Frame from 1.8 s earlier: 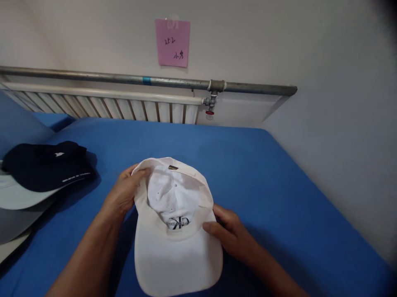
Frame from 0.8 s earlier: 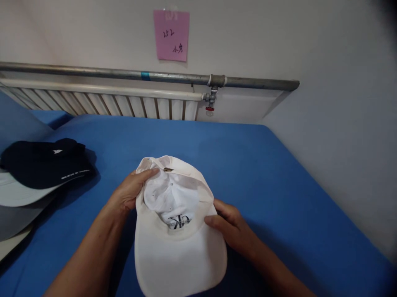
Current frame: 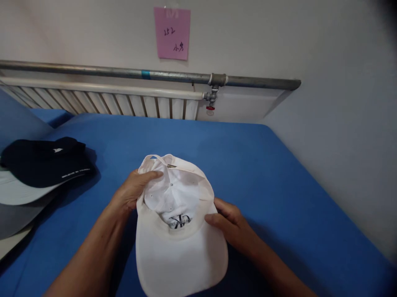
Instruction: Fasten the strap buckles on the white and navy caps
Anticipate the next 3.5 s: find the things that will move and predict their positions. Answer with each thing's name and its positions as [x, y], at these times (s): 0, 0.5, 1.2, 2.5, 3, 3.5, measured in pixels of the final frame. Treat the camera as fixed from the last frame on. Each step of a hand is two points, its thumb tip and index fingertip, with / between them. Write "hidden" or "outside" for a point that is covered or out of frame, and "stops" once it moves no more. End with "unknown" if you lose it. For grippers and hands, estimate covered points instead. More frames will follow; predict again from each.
white CK baseball cap: [179, 224] [183, 219] [188, 197] [188, 195] [198, 188] [205, 174]
left hand: [164, 175]/[161, 171] [162, 169]/[161, 169] [181, 185]/[181, 181] [181, 191]/[179, 177] [179, 176]/[172, 161] [204, 217]/[207, 185]
right hand: [206, 213]/[198, 215] [209, 208]/[202, 208] [214, 205]/[212, 210] [214, 204]/[211, 208] [221, 191]/[215, 190] [210, 218]/[202, 195]

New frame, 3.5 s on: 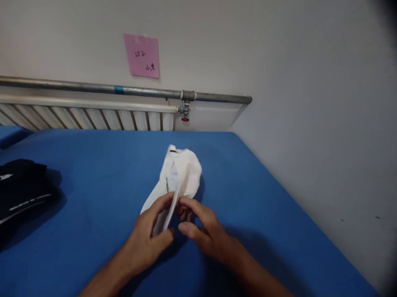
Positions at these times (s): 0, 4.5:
white CK baseball cap: [176, 184] [232, 137]
right hand: [180, 226]/[173, 204] [247, 149]/[247, 154]

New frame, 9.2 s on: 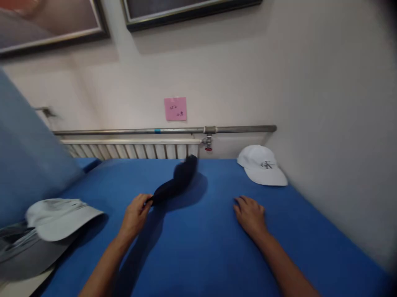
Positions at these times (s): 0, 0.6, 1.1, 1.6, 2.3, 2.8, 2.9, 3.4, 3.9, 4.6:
navy baseball cap: [176, 181] [192, 201] [191, 218] [194, 223] [190, 218] [190, 225] stops
left hand: [151, 201]/[153, 198] [201, 215]/[196, 208] [185, 254]/[196, 270] [180, 225]/[181, 226] [190, 234]/[191, 236] [190, 235]/[191, 237] [190, 234]/[190, 237] [197, 239]/[192, 239] [190, 229]/[190, 229] [191, 239]/[190, 234]
right hand: [238, 204]/[233, 199] [234, 207]/[227, 202] [229, 213]/[219, 191] [228, 238]/[222, 243] [195, 256]/[187, 248] [209, 237]/[206, 238] [207, 236]/[206, 238] [193, 245]/[198, 242] [206, 230]/[198, 231] [203, 235]/[200, 238]

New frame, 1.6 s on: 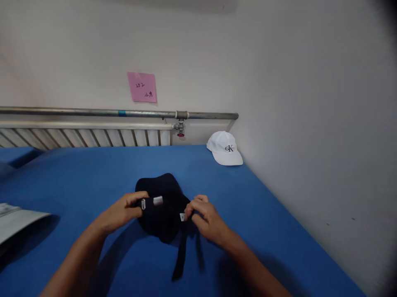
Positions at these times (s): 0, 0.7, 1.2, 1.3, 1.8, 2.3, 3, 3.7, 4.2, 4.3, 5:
left hand: [147, 211]/[148, 211] [159, 217]/[160, 219] [158, 218]/[160, 219] [159, 217]/[159, 219] [165, 220]/[161, 221] [158, 213]/[158, 213] [159, 221]/[159, 217] [156, 218]/[155, 216] [157, 217]/[157, 216] stops
right hand: [194, 213]/[188, 219] [162, 236]/[155, 231] [177, 216]/[174, 217] [175, 215]/[174, 218] [161, 227]/[167, 223] [174, 210]/[166, 213] [171, 215]/[168, 218] [169, 216]/[169, 219] [168, 221]/[168, 223] stops

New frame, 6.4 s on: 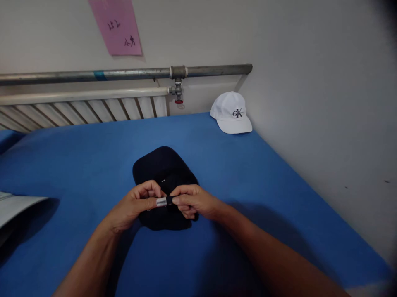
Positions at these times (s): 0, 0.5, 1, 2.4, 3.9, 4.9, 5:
left hand: [164, 199]/[158, 199] [165, 197]/[161, 198] [165, 202]/[161, 200] [170, 199]/[173, 191] [172, 200]/[170, 196] [174, 201]/[166, 211] [172, 201]/[165, 210]
right hand: [172, 200]/[172, 201] [172, 201]/[172, 201] [171, 200]/[173, 202] [176, 198]/[176, 197] [178, 198]/[183, 192] [176, 201]/[178, 196] [176, 199]/[179, 194]

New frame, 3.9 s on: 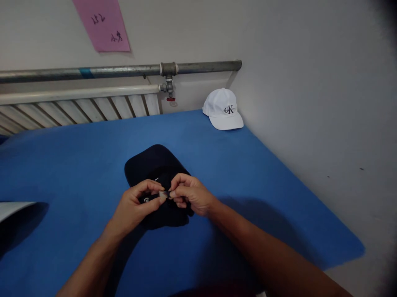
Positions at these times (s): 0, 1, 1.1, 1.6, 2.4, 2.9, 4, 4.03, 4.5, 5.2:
left hand: [165, 196]/[163, 193] [166, 197]/[159, 208] [164, 197]/[158, 207] [162, 198]/[160, 197] [161, 196]/[159, 193] [162, 197]/[159, 194] [165, 198]/[163, 195] [165, 198]/[163, 195] [165, 200]/[163, 196] [164, 204]/[155, 200]
right hand: [170, 194]/[175, 188] [169, 197]/[170, 193] [169, 195]/[172, 191] [169, 194]/[172, 187] [169, 198]/[172, 191] [170, 198]/[172, 191] [169, 199]/[171, 193] stops

